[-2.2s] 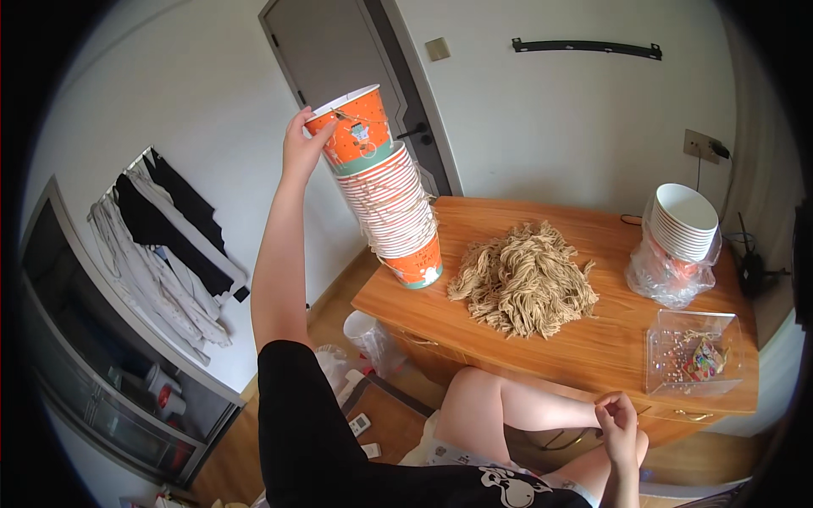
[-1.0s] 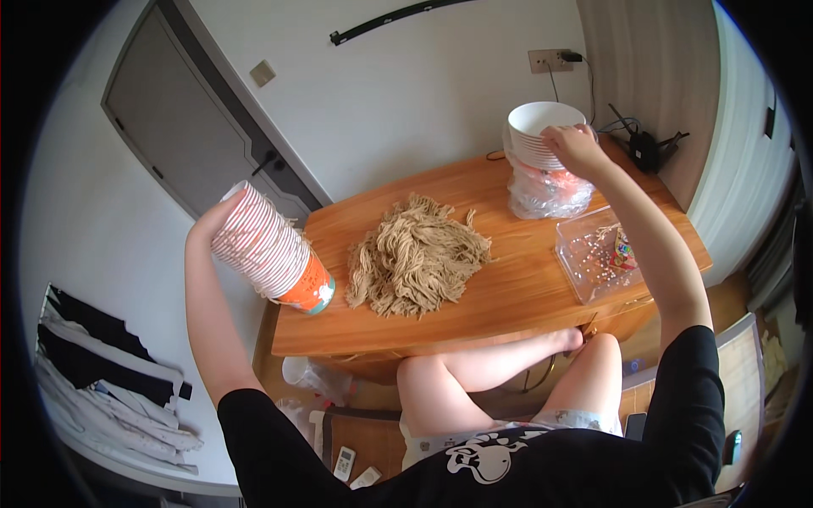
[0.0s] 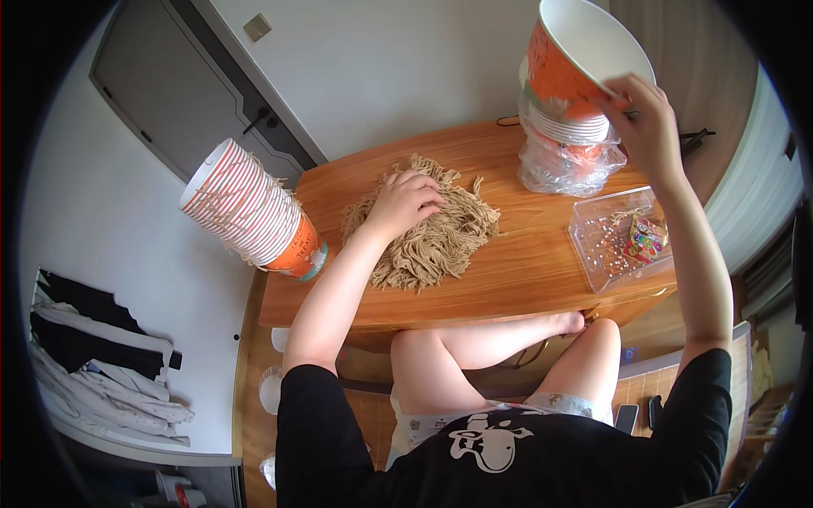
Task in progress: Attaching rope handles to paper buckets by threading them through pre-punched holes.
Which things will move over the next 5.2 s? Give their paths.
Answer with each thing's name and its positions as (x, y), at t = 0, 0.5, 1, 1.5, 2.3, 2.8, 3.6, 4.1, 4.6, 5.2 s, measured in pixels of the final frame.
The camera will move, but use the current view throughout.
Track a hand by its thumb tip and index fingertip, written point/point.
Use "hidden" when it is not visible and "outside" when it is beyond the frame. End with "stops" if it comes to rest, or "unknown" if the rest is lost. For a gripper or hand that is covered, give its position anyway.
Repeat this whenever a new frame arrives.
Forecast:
orange paper bucket: (584, 61) (533, 263) (526, 258) (525, 262) (525, 262) (533, 265) (533, 263) (526, 261) (535, 255) (534, 263)
tan rope strand: hidden hidden (420, 192) (474, 394) (513, 348) (490, 384) (489, 384) (490, 384) (488, 383) (503, 353)
left hand: (436, 209)/(436, 201) (445, 211)/(442, 209) (422, 187)/(420, 186) (454, 388)/(450, 379) (513, 347)/(511, 351) (514, 321)/(513, 323) (516, 318)/(513, 320) (514, 314)/(512, 316) (510, 313)/(506, 313) (504, 309)/(516, 316)
right hand: (602, 102)/(605, 88) (545, 328)/(542, 311) (525, 325)/(519, 308) (486, 417)/(489, 397) (557, 316)/(565, 294) (539, 316)/(539, 308) (551, 306)/(548, 298) (542, 294)/(531, 280) (525, 303)/(510, 284) (519, 345)/(508, 334)

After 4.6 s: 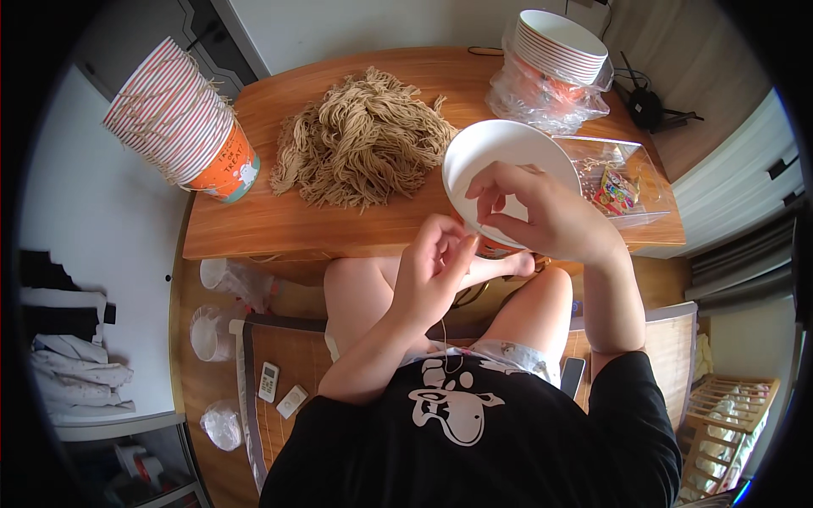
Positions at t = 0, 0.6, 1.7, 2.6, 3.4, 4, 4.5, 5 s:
orange paper bucket: (508, 178) (508, 185) (494, 178) stops
tan rope strand: (445, 324) (464, 289) (472, 265) (465, 262) (467, 249) (469, 244) stops
right hand: (493, 231)/(478, 206) (484, 280)/(476, 265) (466, 289)/(489, 273) (486, 246)/(486, 228) (480, 247)/(480, 225) (481, 254)/(476, 236) (482, 251)/(487, 231) (487, 249)/(490, 235)

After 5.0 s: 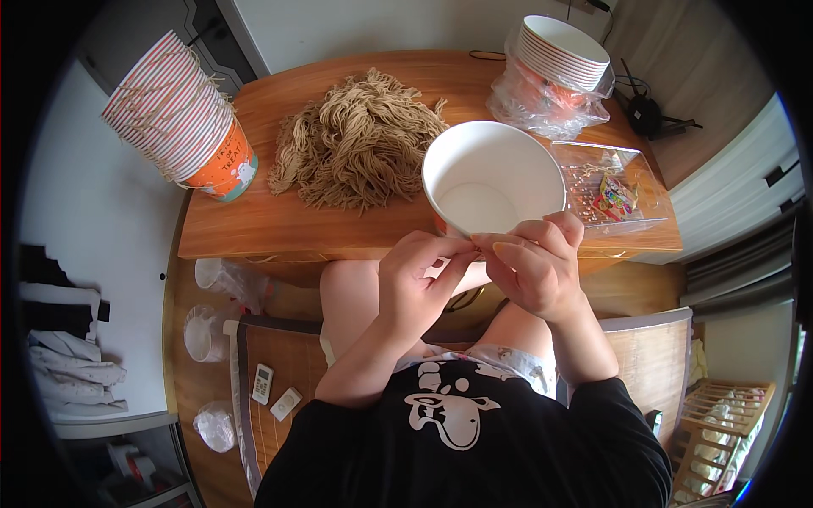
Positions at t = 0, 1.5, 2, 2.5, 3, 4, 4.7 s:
tan rope strand: (475, 250) (470, 265) (478, 264) (487, 265) (492, 266) (507, 266) (516, 258)
left hand: (466, 255)/(466, 244) (470, 245)/(473, 241) (474, 248)/(475, 243) (473, 244)/(473, 236) (480, 242)/(487, 235) (486, 243)/(496, 237) (494, 254)/(505, 242)
right hand: (489, 253)/(493, 239) (500, 246)/(519, 226) (491, 246)/(504, 232) (500, 242)/(526, 216) (504, 259)/(515, 247) (500, 259)/(512, 246) (497, 269)/(517, 250)

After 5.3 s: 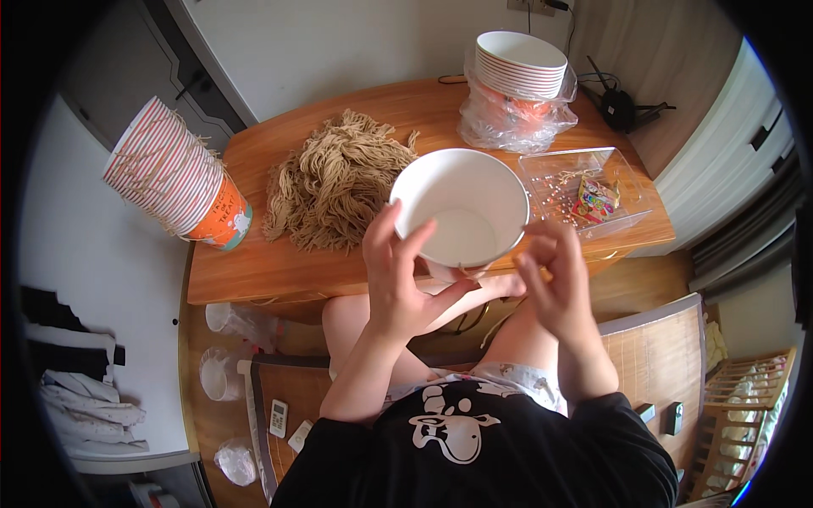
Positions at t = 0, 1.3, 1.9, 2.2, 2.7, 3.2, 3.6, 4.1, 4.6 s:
orange paper bucket: (459, 212) (564, 193) (576, 202) (513, 197) (454, 215) (433, 220) (453, 284) (467, 244) (476, 216)
tan rope strand: (462, 277) (462, 277) (462, 277) (462, 277) (462, 277) (439, 315) (431, 303) (496, 253) (491, 232)
left hand: (465, 275)/(428, 224) (529, 231)/(550, 125) (526, 225)/(542, 124) (467, 227)/(466, 142) (431, 237)/(388, 182) (440, 290)/(366, 225) (398, 346)/(378, 197) (403, 214)/(401, 178) (465, 282)/(404, 178)
right hand: (510, 257)/(523, 226) (579, 163)/(566, 167) (581, 177)/(574, 180) (603, 179)/(605, 171) (468, 301)/(496, 278) (440, 371)/(431, 365) (569, 219)/(559, 221) (538, 260)/(530, 247) (485, 322)/(487, 280)

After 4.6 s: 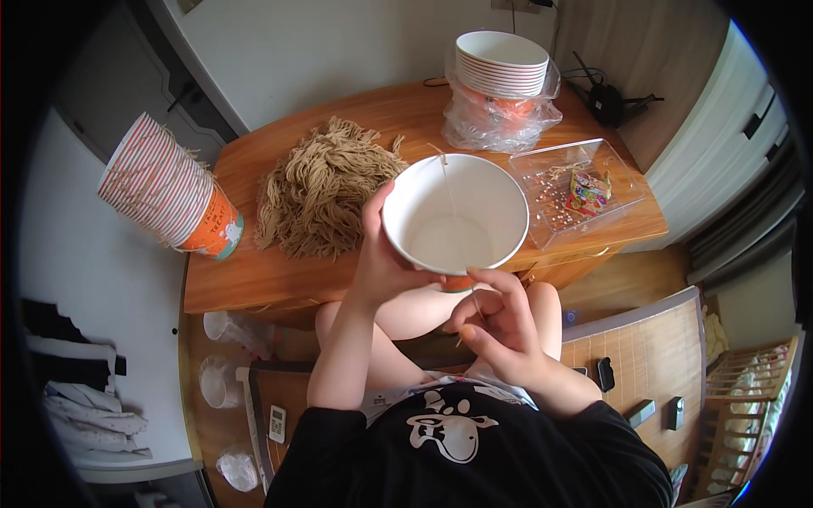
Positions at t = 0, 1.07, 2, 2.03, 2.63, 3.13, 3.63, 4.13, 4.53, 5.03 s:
orange paper bucket: (455, 218) (438, 201) (438, 201) (438, 201) (436, 202) (438, 202) (433, 200) (438, 200) (438, 204) (432, 208)
tan rope strand: (457, 235) (419, 254) (399, 233) (397, 233) (411, 201) (413, 176) (391, 231) (412, 218) (428, 219) (419, 235)
left hand: (449, 284)/(385, 184) (406, 266)/(429, 279) (433, 284)/(451, 296) (435, 287)/(451, 297) (425, 259)/(426, 263) (428, 250)/(431, 253) (409, 250)/(413, 248) (411, 252)/(429, 256) (422, 266)/(425, 254) (426, 273)/(427, 260)
right hand: (467, 324)/(466, 281) (456, 366)/(458, 288) (453, 290)/(442, 271) (453, 290)/(440, 273) (459, 250)/(447, 216) (449, 220)/(428, 192) (443, 224)/(411, 183) (447, 269)/(430, 245) (446, 276)/(454, 245) (445, 300)/(456, 276)

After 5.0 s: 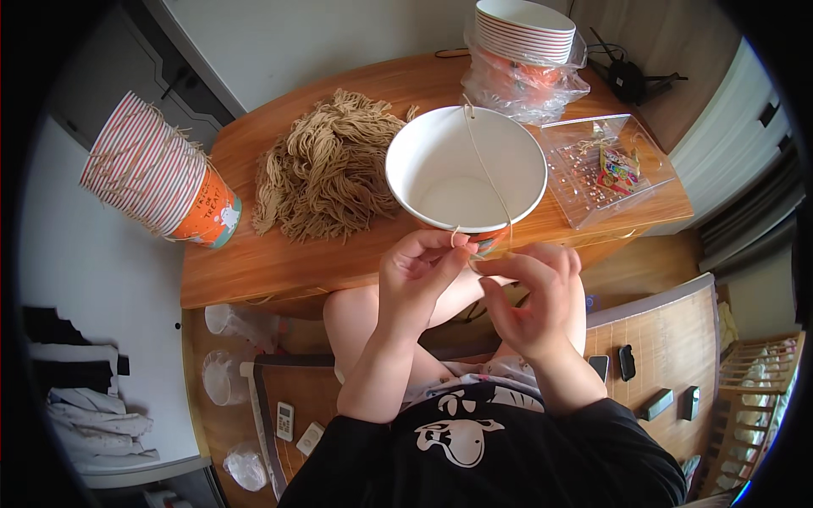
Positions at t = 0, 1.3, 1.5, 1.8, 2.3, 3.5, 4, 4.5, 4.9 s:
tan rope strand: (495, 190) (472, 168) (481, 177) (472, 176) (470, 178) (472, 178) (468, 181) (465, 188) (467, 188)
right hand: (479, 285)/(497, 257) (462, 258)/(436, 236) (475, 242)/(465, 221) (469, 252)/(452, 231) (469, 261)/(449, 234) (471, 245)/(461, 228) (478, 245)/(473, 229) (485, 278)/(488, 273) (495, 276)/(503, 266)

